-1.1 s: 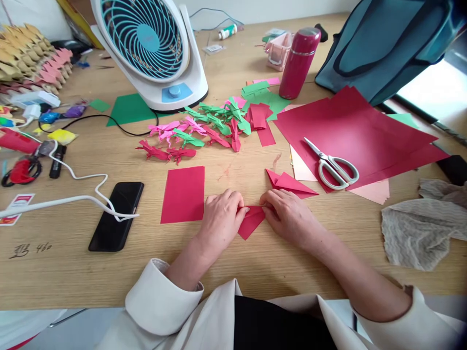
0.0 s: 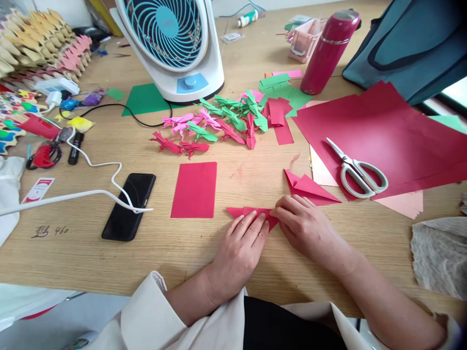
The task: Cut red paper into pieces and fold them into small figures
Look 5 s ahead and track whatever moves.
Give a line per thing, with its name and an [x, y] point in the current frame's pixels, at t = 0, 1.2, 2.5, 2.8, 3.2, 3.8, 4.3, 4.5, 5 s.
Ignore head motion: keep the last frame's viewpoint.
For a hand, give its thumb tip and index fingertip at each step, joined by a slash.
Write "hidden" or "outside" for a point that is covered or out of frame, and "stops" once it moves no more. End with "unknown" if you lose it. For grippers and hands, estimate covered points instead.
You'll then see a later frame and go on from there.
left hand: [261, 240]/[272, 224] [262, 239]/[268, 221] [260, 241]/[264, 220] [264, 239]/[266, 218] [281, 243]/[278, 213] [267, 242]/[265, 221] [260, 245]/[258, 223] [260, 246]/[258, 223] [250, 247]/[249, 228]
right hand: [279, 216]/[274, 223] [281, 219]/[261, 213] [279, 220]/[261, 215] [287, 215]/[272, 217] [288, 210]/[276, 212] [292, 215]/[276, 219] [278, 224]/[265, 225] [271, 228]/[260, 228] [277, 226]/[260, 230]

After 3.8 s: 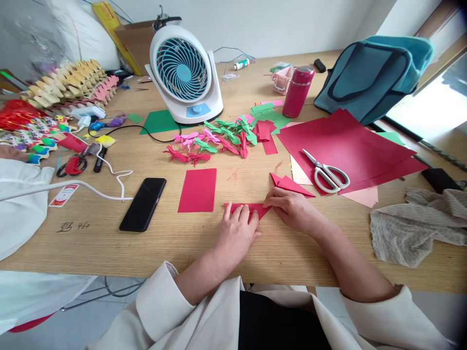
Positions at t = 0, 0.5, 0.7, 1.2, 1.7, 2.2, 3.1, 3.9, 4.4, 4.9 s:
red paper folded into a triangle: [249, 209] [244, 211] [242, 211] [242, 214] [241, 215] [244, 215] [253, 203] [252, 208] [258, 200] [246, 188]
left hand: [258, 231]/[256, 213] [252, 234]/[250, 215] [252, 234]/[249, 215] [243, 235]/[242, 219] [234, 234]/[234, 222] [233, 215]/[233, 208] [260, 197]/[253, 197] [260, 192]/[253, 197] [262, 196]/[258, 197] [245, 182]/[238, 187]
right hand: [276, 206]/[263, 210] [264, 212]/[255, 215] [260, 216]/[251, 218] [264, 214]/[251, 219] [264, 214]/[252, 220] [266, 210]/[259, 216] [260, 205]/[265, 212] [254, 212]/[270, 217] [257, 204]/[268, 212] [259, 203]/[265, 216]

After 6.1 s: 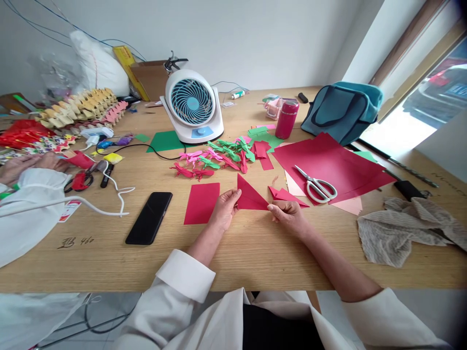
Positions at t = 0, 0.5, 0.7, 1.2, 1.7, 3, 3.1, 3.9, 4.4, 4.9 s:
red paper folded into a triangle: [249, 196] [250, 197] [252, 200] [256, 206] [257, 206] [264, 209] [264, 209] [262, 202] [260, 193] [263, 193]
left hand: [244, 191]/[240, 195] [244, 191]/[239, 196] [247, 193]/[242, 197] [253, 198]/[250, 204] [251, 196]/[250, 189] [256, 205]/[259, 204] [257, 205]/[260, 203] [258, 203]/[254, 203] [253, 198]/[246, 195] [263, 209]/[261, 196]
right hand: [267, 206]/[276, 222] [272, 202]/[275, 219] [271, 203]/[276, 215] [266, 209]/[262, 201] [266, 208]/[262, 205] [271, 206]/[264, 204] [272, 205]/[265, 203] [270, 206]/[274, 195] [271, 202]/[270, 205] [274, 201]/[267, 194]

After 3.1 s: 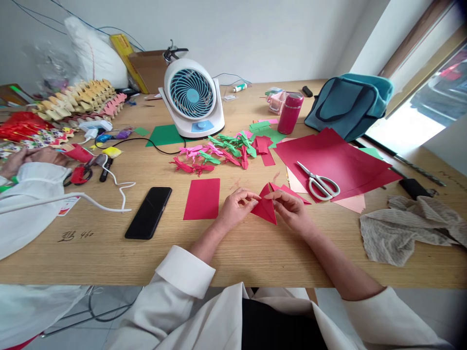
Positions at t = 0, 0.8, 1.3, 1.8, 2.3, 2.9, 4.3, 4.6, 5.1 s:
red paper folded into a triangle: [265, 205] [263, 199] [261, 189] [263, 189] [262, 191] [263, 190] [264, 203] stops
left hand: [257, 202]/[260, 199] [258, 200]/[254, 200] [253, 195]/[247, 191] [263, 206]/[262, 192] [262, 201]/[258, 192] [258, 199]/[256, 195] [263, 204]/[261, 210] [262, 204]/[259, 212] [262, 205]/[257, 216]
right hand: [272, 201]/[266, 200] [271, 203]/[275, 192] [272, 199]/[271, 202] [275, 198]/[268, 191] [270, 207]/[260, 194] [263, 214]/[255, 200] [267, 209]/[267, 210] stops

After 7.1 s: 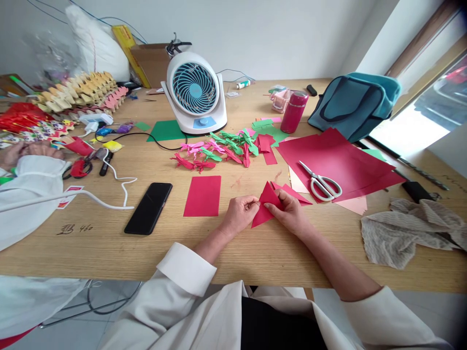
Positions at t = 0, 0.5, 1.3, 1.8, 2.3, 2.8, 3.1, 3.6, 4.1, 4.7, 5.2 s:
red paper folded into a triangle: [267, 203] [269, 207] [263, 209] [264, 207] [264, 207] [263, 202] [262, 200] [267, 200] [268, 200] [262, 190] [263, 189]
left hand: [259, 204]/[259, 213] [267, 203]/[267, 208] [261, 199]/[261, 204] [264, 199]/[264, 201] [266, 203]/[266, 199] [262, 199]/[258, 193] [259, 198]/[256, 190] [264, 202]/[261, 203] [265, 206]/[260, 208] [262, 198]/[255, 200] [264, 199]/[255, 200]
right hand: [266, 204]/[267, 203] [270, 201]/[269, 202] [272, 204]/[262, 207] [273, 203]/[263, 207] [274, 203]/[262, 210] [277, 196]/[270, 186] [276, 193]/[271, 184] [271, 196]/[271, 190] [271, 196]/[273, 188] [269, 198]/[268, 203] [261, 208]/[263, 213]

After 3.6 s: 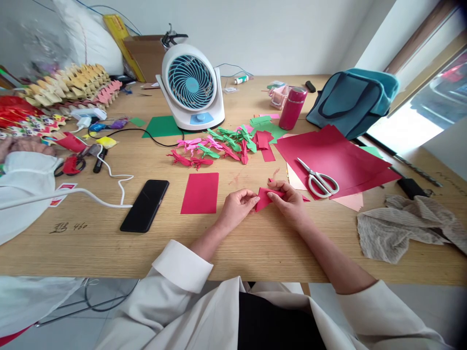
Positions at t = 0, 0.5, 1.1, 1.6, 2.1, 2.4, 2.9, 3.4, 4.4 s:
red paper folded into a triangle: [265, 197] [265, 197] [260, 187] [261, 186] [260, 186] [262, 187] [260, 185] stops
right hand: [268, 193]/[269, 186] [268, 193]/[271, 185] [266, 195]/[266, 200] [258, 205]/[260, 210] stops

